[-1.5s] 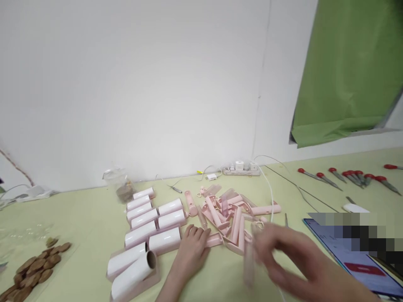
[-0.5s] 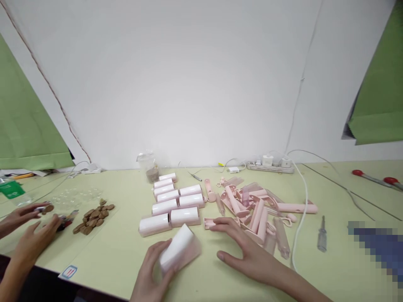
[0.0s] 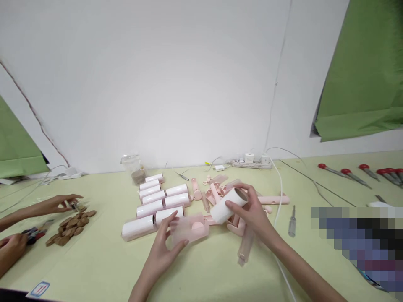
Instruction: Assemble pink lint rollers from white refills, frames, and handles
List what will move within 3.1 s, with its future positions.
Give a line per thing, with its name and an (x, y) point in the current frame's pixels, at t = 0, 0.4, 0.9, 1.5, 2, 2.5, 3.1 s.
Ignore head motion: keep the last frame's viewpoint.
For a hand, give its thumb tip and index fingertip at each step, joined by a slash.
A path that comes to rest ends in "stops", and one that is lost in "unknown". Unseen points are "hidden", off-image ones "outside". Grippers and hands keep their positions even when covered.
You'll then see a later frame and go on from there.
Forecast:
white lint refill roll: (227, 206) (217, 227) (217, 227) (217, 227) (216, 222) (214, 223) (219, 205)
translucent roller cover: (188, 230) (195, 204) (232, 190) (182, 241) (175, 243) stops
round pink end cap: (198, 228) (209, 218) (223, 206) (238, 192) (215, 202) stops
left hand: (184, 236)/(177, 212) (188, 197)/(181, 185) (230, 168)/(228, 178) (172, 242)/(165, 237) (222, 229)/(217, 203) (216, 226)/(208, 198) (218, 210)/(216, 192)
right hand: (227, 202)/(231, 187) (225, 189)/(220, 187) (238, 184)/(229, 187) (233, 187)/(232, 190) (220, 212)/(209, 201) (217, 220)/(208, 203) (231, 193)/(218, 196)

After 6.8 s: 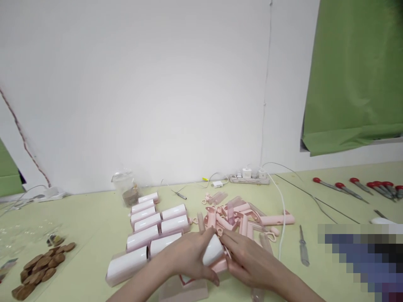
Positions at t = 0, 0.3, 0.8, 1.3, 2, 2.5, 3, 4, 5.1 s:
white lint refill roll: (209, 253) (209, 255) (210, 256) (206, 250) (225, 286) outside outside outside outside
translucent roller cover: (183, 290) (183, 290) (183, 290) (183, 290) outside outside outside outside outside
pink roller frame: (220, 263) (220, 265) (222, 268) (222, 247) (219, 262) (223, 294) (224, 293) (222, 295) outside
translucent pink handle: hidden hidden hidden hidden hidden hidden hidden (228, 282) (223, 300)
left hand: (221, 284)/(220, 241) (218, 287)/(218, 245) (221, 284)/(220, 246) (218, 263)/(223, 238) outside/(198, 256) outside/(204, 263) outside/(206, 271) outside/(204, 264) outside/(200, 278)
right hand: (233, 260)/(224, 258) (231, 266)/(225, 265) (231, 266)/(223, 263) (222, 262)/(214, 237) (215, 262)/(207, 245) (216, 260)/(207, 251) unknown

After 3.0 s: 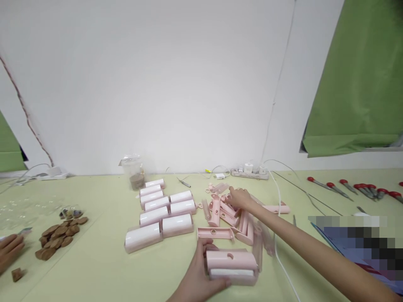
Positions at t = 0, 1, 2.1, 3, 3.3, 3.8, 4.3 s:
white lint refill roll: (232, 273) (233, 276) (235, 287) (218, 268) hidden hidden hidden
translucent roller cover: (232, 280) (233, 281) (240, 292) (219, 276) hidden hidden hidden
pink roller frame: (231, 259) (232, 261) (226, 279) (217, 256) (220, 256) (230, 260) (229, 261)
translucent pink handle: hidden (238, 251) (231, 262) (217, 240) (217, 239) (219, 238) (216, 232)
pink hanging loop cap: (199, 206) (199, 206) (199, 206) (199, 206) (199, 205) (198, 205) (223, 201)
left hand: (223, 278)/(214, 244) (224, 282)/(212, 238) (228, 296)/(208, 250) (204, 282)/(199, 237) (219, 254)/(201, 214) (235, 233)/(223, 240) (234, 238)/(219, 221)

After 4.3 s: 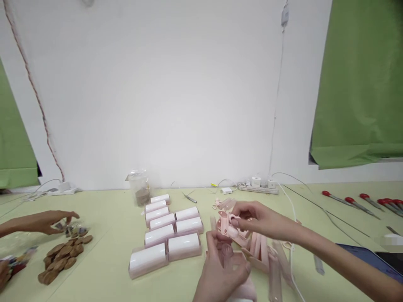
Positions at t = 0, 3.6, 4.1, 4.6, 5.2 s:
pink roller frame: (244, 291) (258, 193) stops
translucent pink handle: (227, 254) (259, 181) stops
white lint refill roll: (148, 259) (148, 259) (141, 268) (238, 240) (243, 244)
translucent roller cover: (149, 268) (154, 264) (145, 281) (245, 242) (236, 230)
pink hanging loop cap: (232, 219) (259, 171) stops
left hand: (247, 262)/(230, 241) (151, 247)/(151, 230) (141, 273)/(131, 261) (244, 210)/(235, 225) (228, 203)/(225, 222)
right hand: (231, 223)/(234, 227) (250, 186)/(252, 178) (237, 289)/(223, 279) (250, 226)/(231, 232) (253, 230)/(242, 237)

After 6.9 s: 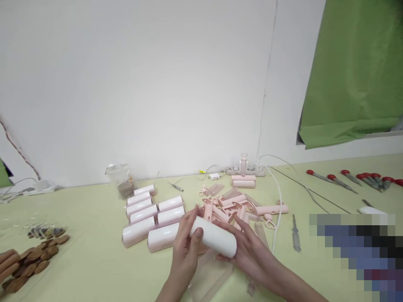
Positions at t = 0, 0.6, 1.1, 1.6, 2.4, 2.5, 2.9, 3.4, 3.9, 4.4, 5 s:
white lint refill roll: (214, 237) (216, 241) (221, 246) (199, 227) (173, 218) (175, 213) (196, 224) (194, 241) (202, 283) (201, 301) (216, 250)
translucent roller cover: (210, 277) (210, 277) (210, 277) (210, 277) (210, 277) (210, 277) (210, 277) (210, 277) hidden hidden (205, 289)
pink roller frame: (208, 211) (208, 211) (208, 211) (206, 210) (203, 208) (207, 212) (208, 232) (210, 238) (221, 293) outside (228, 241)
left hand: (199, 230)/(199, 210) (209, 253)/(210, 232) (221, 266)/(222, 245) (189, 211)/(186, 196) (172, 204)/(170, 200) (174, 200)/(170, 197) (198, 207)/(194, 200) (210, 255)/(203, 215) outside/(218, 280) outside/(236, 289) outside/(188, 254)
right hand: (233, 218)/(214, 224) (239, 219)/(220, 213) (225, 265)/(219, 216) (203, 258)/(196, 193) (208, 188)/(212, 188) (207, 187)/(212, 188) (206, 201)/(211, 202) (212, 226)/(205, 219) (231, 291)/(225, 284) outside/(230, 288) (223, 241)/(222, 219)

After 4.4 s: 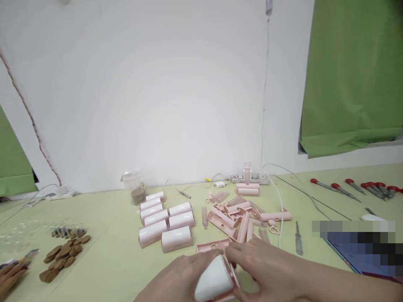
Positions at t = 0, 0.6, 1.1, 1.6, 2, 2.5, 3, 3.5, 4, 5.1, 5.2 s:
white lint refill roll: (213, 279) (223, 242) (208, 292) (221, 293) (221, 292) (221, 293) (218, 294) outside outside outside outside
translucent roller cover: hidden (216, 276) (213, 301) (225, 300) (226, 299) (226, 301) (225, 300) outside outside outside outside
pink roller frame: (232, 282) (233, 231) (205, 280) (219, 277) (219, 275) (218, 277) (209, 284) (218, 289) (219, 293) (222, 288) (223, 291)
translucent pink handle: (205, 217) (205, 217) (205, 217) (210, 224) (216, 232) (217, 254) (215, 258) (218, 267) (209, 268) (219, 266) (219, 266)
left hand: outside/(240, 268) (224, 298)/(199, 250) outside/(194, 258) outside/(198, 263) outside/(200, 263) outside/(200, 262) outside/(202, 272) outside/(204, 275) outside/(208, 271) outside/(196, 248) outside/(199, 229)
right hand: (243, 290)/(236, 273) (229, 233)/(228, 217) (199, 297)/(192, 280) unknown

